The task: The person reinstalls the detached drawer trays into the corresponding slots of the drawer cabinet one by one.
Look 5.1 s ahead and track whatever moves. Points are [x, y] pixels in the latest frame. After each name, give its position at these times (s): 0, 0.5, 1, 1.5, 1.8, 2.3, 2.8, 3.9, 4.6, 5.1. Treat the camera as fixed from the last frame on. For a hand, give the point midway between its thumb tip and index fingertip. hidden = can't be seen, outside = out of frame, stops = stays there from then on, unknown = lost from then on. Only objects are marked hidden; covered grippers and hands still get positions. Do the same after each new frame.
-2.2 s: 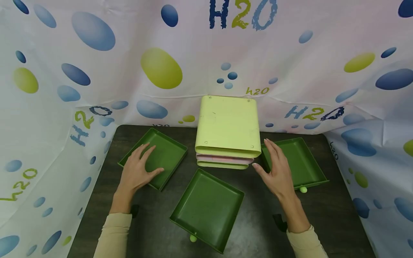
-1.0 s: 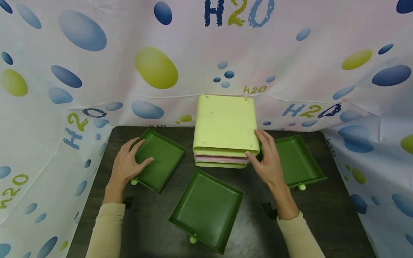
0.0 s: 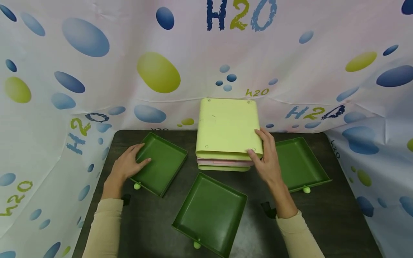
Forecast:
green drawer tray: [156, 163] [156, 164] [156, 164] [155, 160] [154, 161] [151, 160] [150, 162] [155, 172] [159, 180] [157, 185]
left hand: [145, 152] [143, 152] [141, 150] [139, 153] [137, 155] [134, 155] [131, 160] [133, 172] [135, 180] [133, 183]

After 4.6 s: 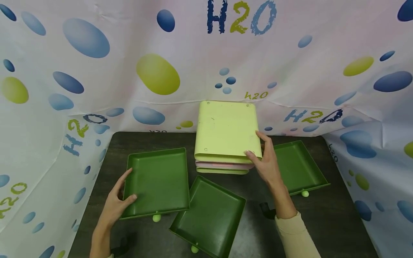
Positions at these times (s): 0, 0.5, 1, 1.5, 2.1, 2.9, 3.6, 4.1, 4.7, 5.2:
green drawer tray: [157, 183] [155, 187] [159, 193] [165, 202] [178, 200] [194, 201] [204, 201] [210, 202] [220, 201] [224, 200]
left hand: [133, 182] [131, 186] [134, 191] [141, 197] [156, 195] [169, 196] [181, 199] [187, 198] [196, 199] [200, 200]

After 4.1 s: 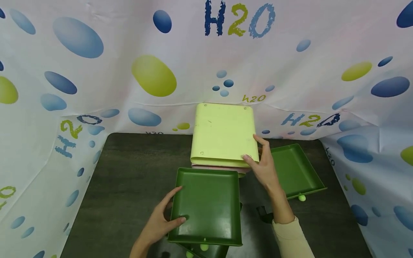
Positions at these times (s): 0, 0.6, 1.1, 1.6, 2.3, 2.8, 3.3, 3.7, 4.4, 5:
green drawer tray: [206, 206] [216, 206] [220, 204] [222, 200] [224, 195] [224, 193] [225, 193] [223, 189] [224, 186] [222, 184]
left hand: [183, 202] [192, 203] [195, 204] [198, 199] [199, 195] [197, 195] [195, 198] [194, 193] [196, 194] [194, 189]

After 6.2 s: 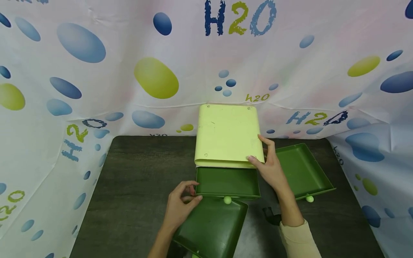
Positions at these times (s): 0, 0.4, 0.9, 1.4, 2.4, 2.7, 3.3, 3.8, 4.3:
green drawer tray: [228, 182] [227, 180] [227, 179] [226, 175] [226, 172] stops
left hand: [200, 191] [198, 193] [198, 192] [199, 186] [201, 180] [202, 180] [202, 180] [200, 181] [196, 184]

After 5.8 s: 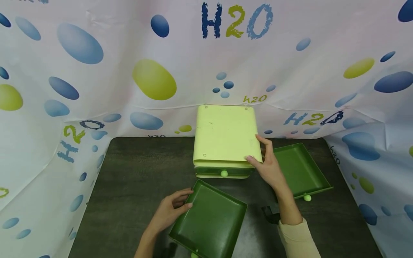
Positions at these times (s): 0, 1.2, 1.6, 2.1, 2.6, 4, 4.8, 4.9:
green drawer tray: [209, 221] [209, 221] [209, 221] [211, 220] [213, 220] [213, 219] [216, 218] [217, 217]
left hand: [192, 198] [192, 206] [192, 206] [192, 208] [188, 209] stops

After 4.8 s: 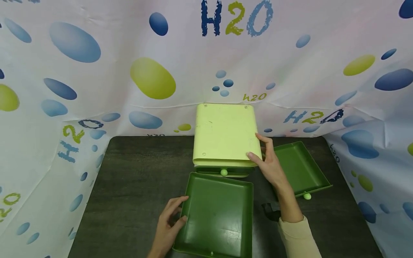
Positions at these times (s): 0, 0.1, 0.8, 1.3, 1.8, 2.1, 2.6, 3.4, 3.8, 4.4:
green drawer tray: [216, 216] [217, 216] [219, 212] [220, 210] [225, 204] [226, 202] [227, 199] [229, 193] [229, 189] [229, 186]
left hand: [187, 206] [188, 205] [188, 199] [188, 198] [192, 196] [193, 195] [194, 192] [196, 186] [195, 181] [197, 178]

